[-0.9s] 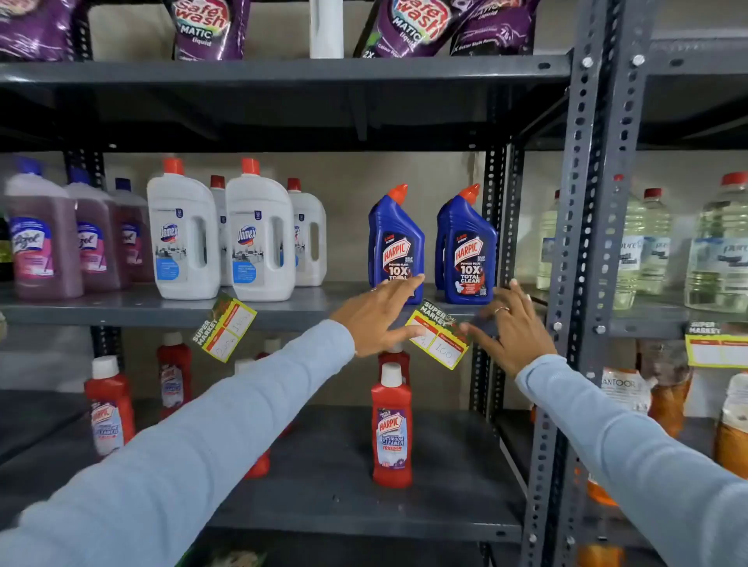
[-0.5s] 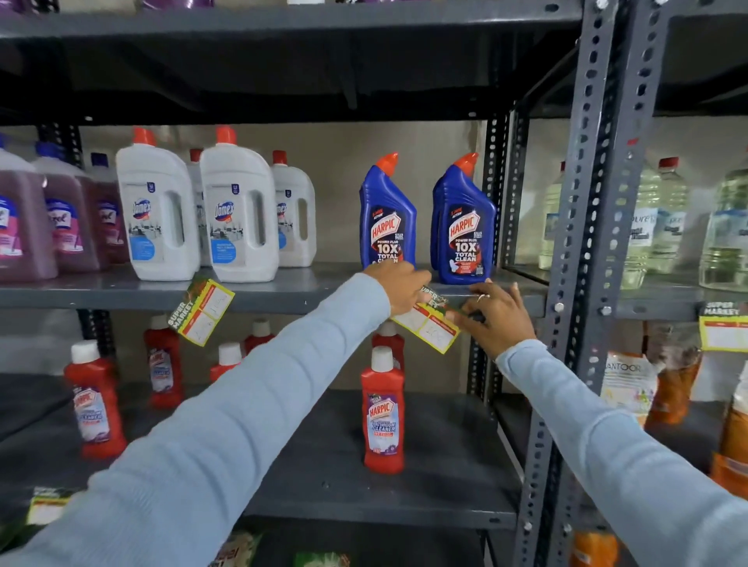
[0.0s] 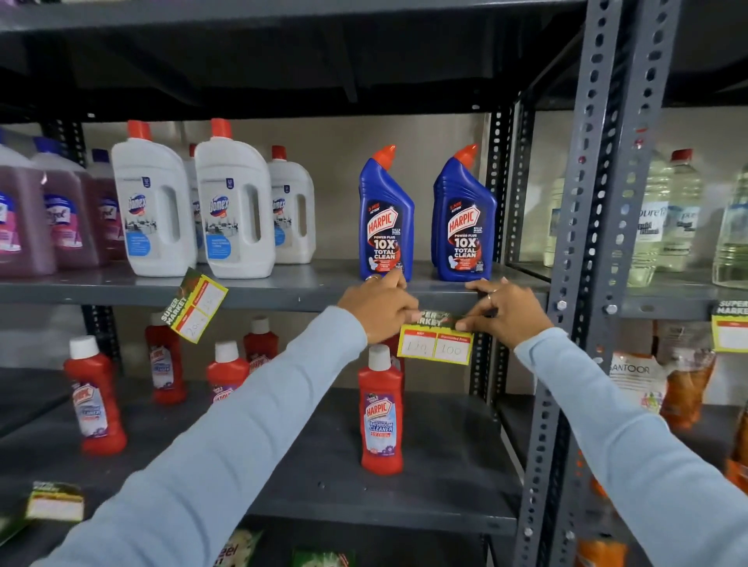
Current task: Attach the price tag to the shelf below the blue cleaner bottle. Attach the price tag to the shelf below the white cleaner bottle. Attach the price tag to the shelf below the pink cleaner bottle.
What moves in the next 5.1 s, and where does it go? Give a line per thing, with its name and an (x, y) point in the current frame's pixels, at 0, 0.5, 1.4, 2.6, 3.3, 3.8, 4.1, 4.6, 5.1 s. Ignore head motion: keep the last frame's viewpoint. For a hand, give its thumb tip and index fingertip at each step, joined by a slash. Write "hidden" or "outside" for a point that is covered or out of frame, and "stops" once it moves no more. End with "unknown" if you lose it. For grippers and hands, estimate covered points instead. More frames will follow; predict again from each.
yellow supermarket price tag: (435, 339) (443, 323) (440, 323) (440, 323) (440, 323) (440, 323) (440, 323) hidden hidden
yellow supermarket price tag: (195, 305) (195, 305) (195, 305) (214, 311) (206, 325) (208, 316) (211, 316) (257, 315) (257, 315)
left hand: (418, 313)/(410, 318) (416, 299)/(409, 300) (327, 301)/(322, 291) (175, 305)/(167, 309) (152, 306)/(144, 312) (153, 281)/(142, 292) (151, 283)/(130, 288) (7, 294)/(6, 279) outside
right hand: (458, 326)/(460, 316) (454, 301)/(464, 299) (464, 290)/(459, 265) (174, 273)/(189, 271) (185, 305)/(195, 303) (189, 291)/(202, 292) (194, 289)/(206, 284) (118, 292)/(113, 267) outside

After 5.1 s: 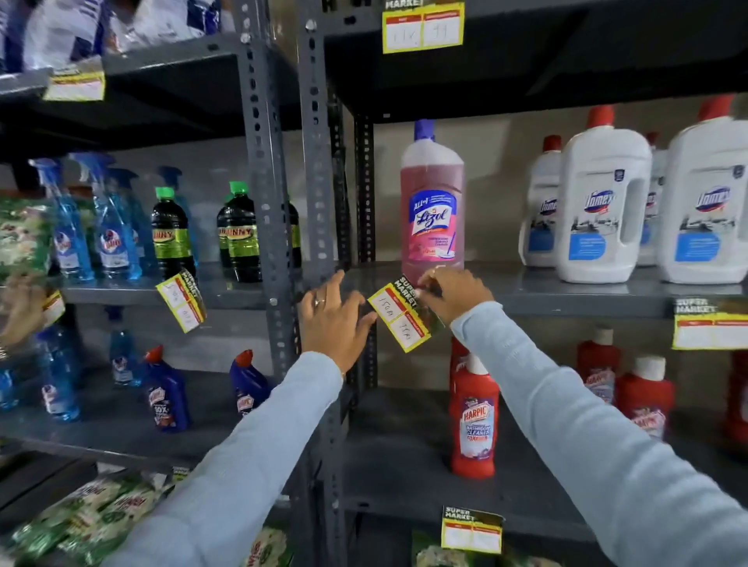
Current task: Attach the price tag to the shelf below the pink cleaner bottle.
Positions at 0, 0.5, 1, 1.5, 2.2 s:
yellow supermarket price tag: (402, 314) (408, 322) (407, 326) (419, 335) (422, 319)
left hand: (371, 311)/(359, 303) (397, 288)/(405, 278) (386, 291)/(386, 305) (394, 313)/(392, 315) (403, 293)/(393, 300)
right hand: (416, 293)/(423, 289) (419, 327)/(448, 309) (430, 315)/(440, 315) (439, 314)/(458, 314) (436, 292)/(464, 296)

